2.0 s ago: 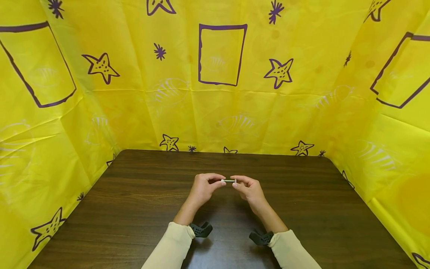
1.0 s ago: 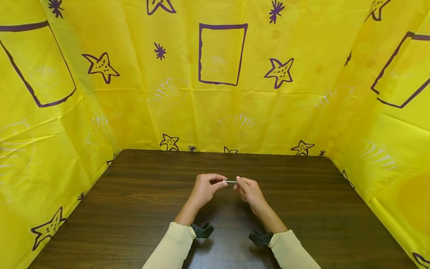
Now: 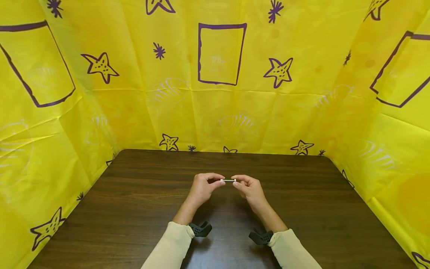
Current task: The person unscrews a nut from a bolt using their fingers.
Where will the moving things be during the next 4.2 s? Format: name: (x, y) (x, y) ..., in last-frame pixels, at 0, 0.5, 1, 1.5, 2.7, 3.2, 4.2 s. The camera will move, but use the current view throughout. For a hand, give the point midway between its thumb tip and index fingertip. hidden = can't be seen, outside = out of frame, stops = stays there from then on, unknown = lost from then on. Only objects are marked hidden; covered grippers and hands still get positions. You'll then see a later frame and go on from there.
silver metal bolt: (228, 180) (228, 180) (229, 182) (229, 181) (227, 183) (223, 191) (222, 194)
small metal nut: (235, 180) (235, 181) (237, 182) (237, 182) (234, 183) (236, 190) (234, 194)
left hand: (222, 182) (222, 182) (224, 183) (224, 183) (220, 185) (218, 193) (218, 196)
right hand: (230, 182) (231, 181) (236, 185) (234, 185) (231, 186) (232, 192) (231, 195)

